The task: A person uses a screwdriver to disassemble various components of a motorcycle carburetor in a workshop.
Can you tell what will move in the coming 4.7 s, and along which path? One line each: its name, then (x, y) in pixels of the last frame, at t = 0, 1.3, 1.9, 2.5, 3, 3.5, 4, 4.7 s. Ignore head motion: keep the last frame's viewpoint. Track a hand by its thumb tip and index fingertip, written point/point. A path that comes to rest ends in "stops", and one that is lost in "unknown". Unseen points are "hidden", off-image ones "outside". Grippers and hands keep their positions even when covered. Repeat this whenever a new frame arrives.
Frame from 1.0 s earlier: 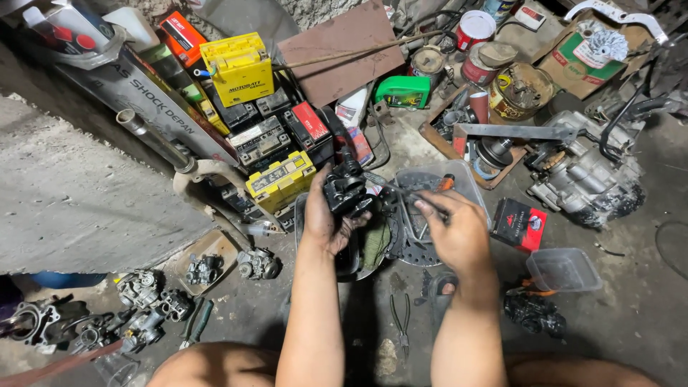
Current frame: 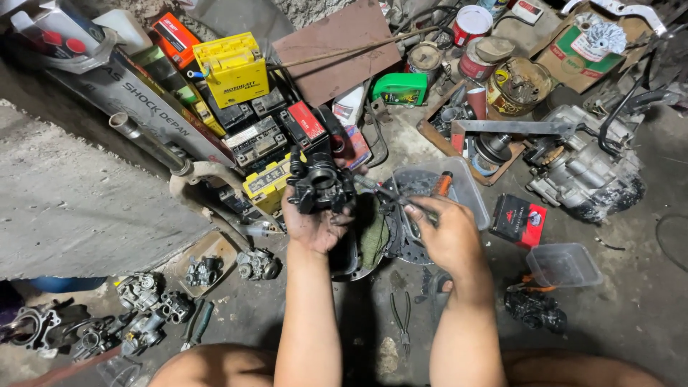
black carburetor: (320, 185) (330, 195) (354, 203) (354, 203) (376, 204) (384, 208) (376, 204) (370, 203)
green-handled screwdriver: (396, 198) (374, 257) stops
left hand: (293, 171)/(347, 156) (299, 170)/(344, 150) (337, 182)/(366, 158) (340, 181)/(367, 160) (364, 179)/(383, 166) (382, 177)/(390, 192) (375, 176)/(390, 183) (360, 177)/(380, 169)
right hand: (412, 208)/(408, 201) (389, 204)/(390, 197) (365, 221)/(373, 209) (367, 220)/(373, 208) (362, 223)/(375, 213) (375, 226)/(386, 224) (369, 221)/(367, 213) (361, 224)/(365, 206)

